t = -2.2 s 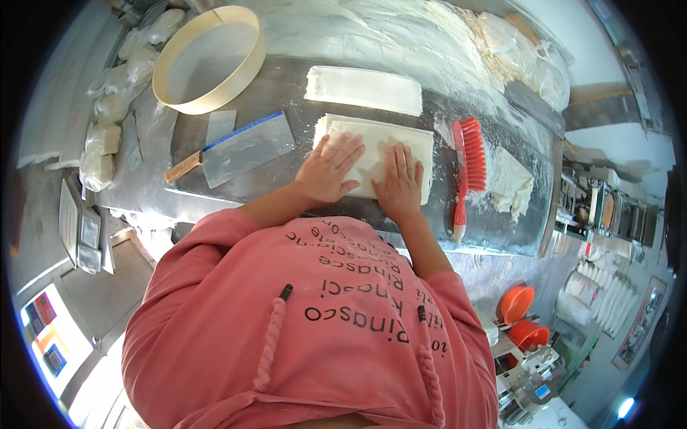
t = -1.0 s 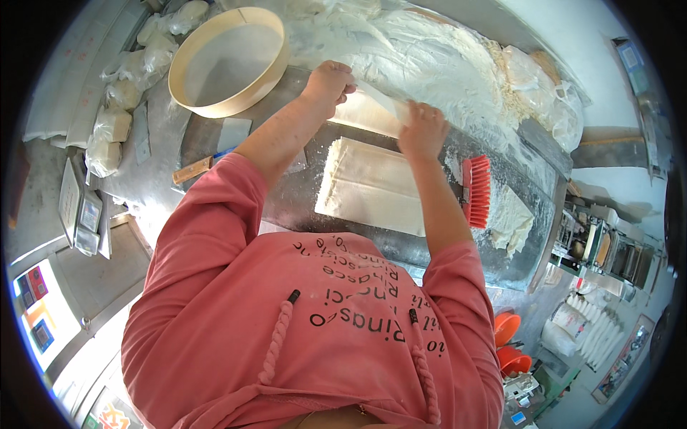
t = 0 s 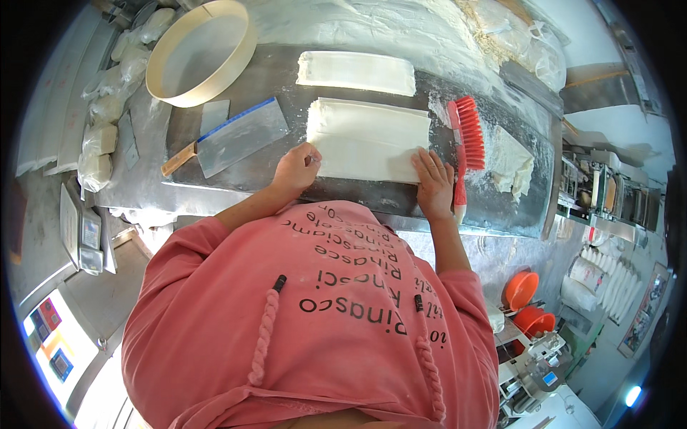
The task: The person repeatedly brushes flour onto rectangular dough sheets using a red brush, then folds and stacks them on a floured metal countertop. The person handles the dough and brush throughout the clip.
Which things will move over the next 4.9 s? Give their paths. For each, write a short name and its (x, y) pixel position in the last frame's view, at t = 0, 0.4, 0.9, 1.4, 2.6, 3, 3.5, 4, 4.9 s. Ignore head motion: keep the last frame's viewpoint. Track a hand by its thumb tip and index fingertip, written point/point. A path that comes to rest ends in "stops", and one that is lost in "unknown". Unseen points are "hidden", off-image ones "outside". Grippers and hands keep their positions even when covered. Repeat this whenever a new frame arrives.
red hand brush: (465, 147) (465, 143) (405, 129) (480, 150) (470, 151) (470, 151) (470, 151) (470, 151) (462, 149)
thin dough sheet: (356, 71) (356, 71) (356, 71) (356, 71) (353, 62) (375, 58) (369, 141) stops
left hand: (318, 163)/(316, 159) (331, 164)/(335, 144) (328, 170)/(328, 133) (326, 138)/(324, 122) (326, 46)/(321, 48) (320, 30)/(317, 33) (322, 158)/(319, 158) (325, 163)/(325, 148) (329, 165)/(328, 130)
right hand: (427, 176)/(415, 158) (448, 181)/(456, 166) (418, 187)/(417, 189) (467, 196)/(475, 196) (369, 79)/(376, 59) (449, 70)/(441, 56) (426, 179)/(416, 160) (440, 184)/(447, 162) (464, 187)/(458, 190)

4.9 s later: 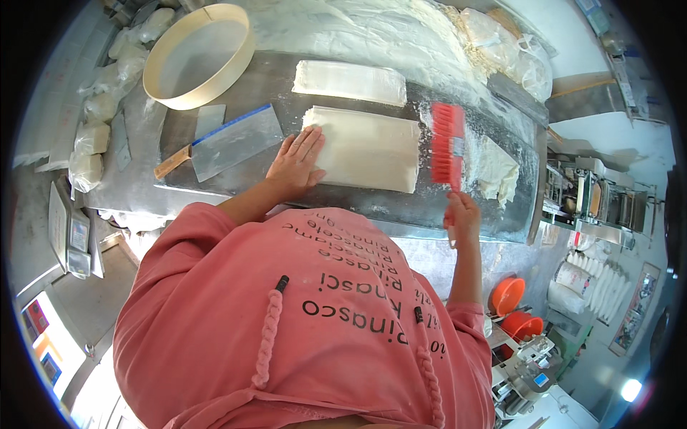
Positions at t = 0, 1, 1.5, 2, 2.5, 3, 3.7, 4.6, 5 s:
red hand brush: (450, 157) (453, 153) (453, 153) (453, 153) (453, 153) (453, 153) (384, 165) (451, 162) (451, 162)
thin dough sheet: (350, 82) (350, 82) (346, 76) (368, 58) (362, 148) (359, 149) (359, 149) (359, 149) (356, 163)
left hand: (321, 171)/(321, 138) (304, 82)/(297, 83) (316, 68)/(312, 71) (326, 33)/(326, 33) (310, 161)/(309, 160) (306, 168)/(305, 160) (318, 176)/(319, 143) (327, 134)/(327, 127) (326, 118)/(322, 114)
right hand: (452, 194)/(446, 196) (415, 148)/(427, 131) (347, 103)/(355, 86) (426, 79)/(424, 73) (416, 182)/(407, 168) (423, 187)/(429, 168) (406, 199)/(401, 206) (420, 183)/(426, 178) (407, 152)/(412, 145)

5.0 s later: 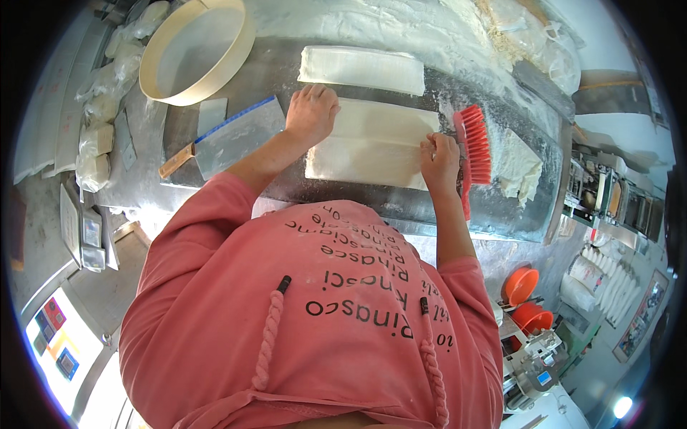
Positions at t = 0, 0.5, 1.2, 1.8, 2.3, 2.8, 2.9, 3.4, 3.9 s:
thin dough sheet: (368, 161) (368, 161) (380, 172) (370, 176) (367, 176) (361, 174) (361, 174) (375, 173) (376, 173)
left hand: (336, 108)/(333, 104) (341, 107)/(337, 103) (338, 200)/(339, 193) (351, 137)/(351, 136) (351, 139)/(352, 138) (343, 138)/(338, 135) (320, 155)/(315, 154) (250, 230)/(246, 222) (312, 136)/(305, 135)
right hand: (425, 145)/(430, 138) (425, 145)/(431, 139) (426, 189)/(420, 176) (408, 193)/(414, 179) (405, 184)/(412, 174) (388, 174)/(394, 150) (391, 175)/(399, 151) (423, 190)/(436, 173) (423, 190)/(432, 193)

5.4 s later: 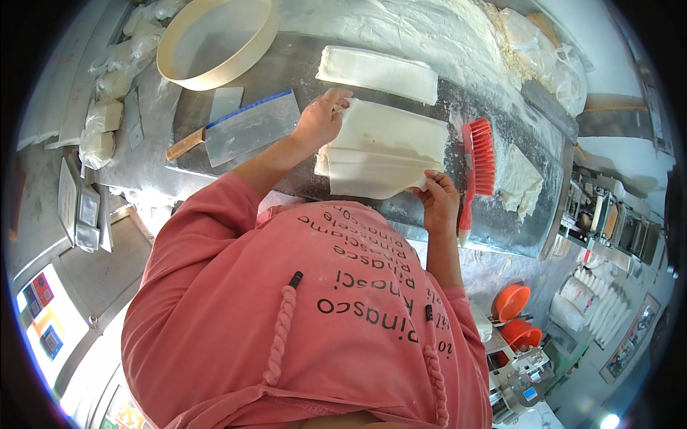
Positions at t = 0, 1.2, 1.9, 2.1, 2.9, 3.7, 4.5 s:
thin dough sheet: (388, 131) (348, 119) (273, 107) (273, 107) (273, 107) (273, 102) (259, 100)
thin dough sheet: (379, 173) (376, 170) (390, 166) (384, 187) (384, 144) (381, 143) (379, 139)
left hand: (339, 113)/(347, 95) (289, 90)/(289, 85) (356, 162)/(357, 151) (317, 175)/(325, 170) (347, 105)/(341, 101) (295, 116)/(299, 106) (318, 81)/(311, 78)
right hand: (429, 180)/(428, 172) (436, 176)/(434, 169) (444, 178)/(443, 163) (456, 213)/(457, 201) (447, 139)/(445, 129) (431, 113)/(432, 113) (431, 95)/(436, 96)

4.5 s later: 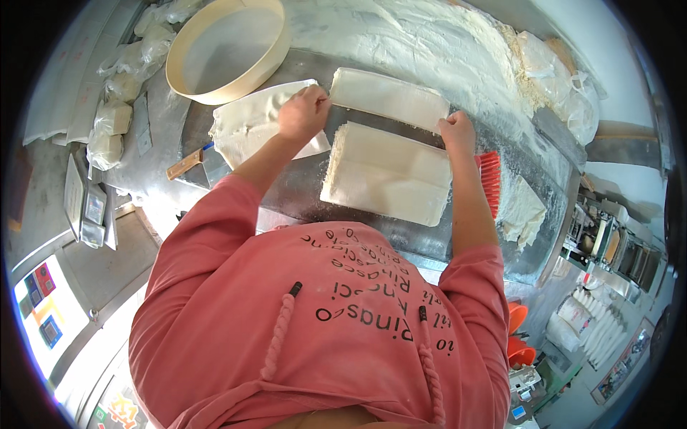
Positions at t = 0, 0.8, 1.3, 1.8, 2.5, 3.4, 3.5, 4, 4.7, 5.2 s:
red hand brush: (489, 189) (489, 189) (489, 189) (489, 189) (489, 189) (489, 189) (489, 189) (482, 195) (409, 201) (472, 209)
thin dough sheet: (390, 98) (390, 98) (379, 95) (382, 95) (398, 77) (392, 173) stops
left hand: (328, 102)/(321, 99) (342, 87)/(332, 87) (347, 93)/(347, 85) (339, 97)/(338, 93) (359, 44)/(368, 41) (328, 189)/(342, 183) (325, 192)/(342, 186) (335, 188)/(347, 164) (337, 181)/(344, 155) (334, 179)/(340, 150)
right hand: (441, 121)/(447, 122) (420, 116)/(430, 111) (380, 116)/(391, 94) (389, 117)/(396, 100) (450, 88)/(454, 88) (437, 215)/(431, 206) (435, 219)/(430, 208) (471, 228)/(484, 229) (415, 241)/(413, 244) (460, 237)/(456, 240)

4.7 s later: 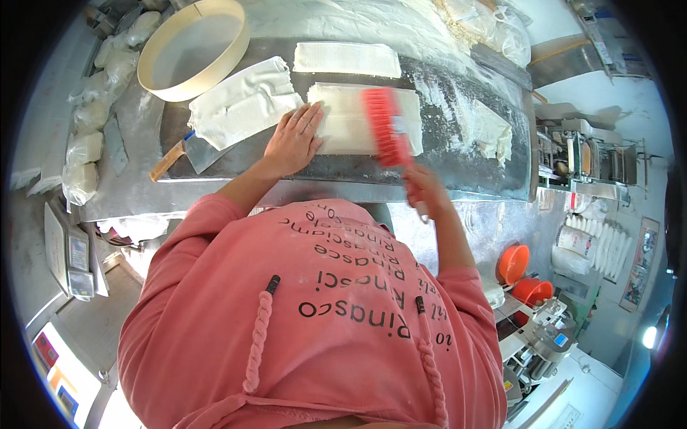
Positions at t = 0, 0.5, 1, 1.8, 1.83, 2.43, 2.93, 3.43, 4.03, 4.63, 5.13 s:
red hand brush: (390, 138) (446, 138) (459, 126) (459, 126) (459, 126) (459, 126) (459, 126) (459, 126) (350, 121) (367, 143) (466, 136)
thin dough sheet: (347, 59) (347, 59) (347, 59) (349, 61) (350, 60) (371, 43) (368, 118) (375, 117) stops
left hand: (319, 139)/(320, 114) (315, 138)/(315, 111) (353, 134)/(346, 108) (298, 61)/(293, 63) (299, 59)/(294, 62) (319, 20)/(321, 17) (313, 132)/(312, 131) (317, 144)/(318, 131) (309, 143)/(307, 121) (310, 142)/(310, 113) (317, 148)/(319, 117)
right hand: (407, 170)/(406, 176) (445, 164)/(442, 170) (416, 139)/(422, 121) (391, 75)/(397, 75) (391, 74)/(397, 73) (423, 58)/(416, 46) (420, 144)/(408, 126) (441, 147)/(444, 129) (389, 156)/(389, 165) (406, 166)/(405, 177) (472, 161)/(468, 169)

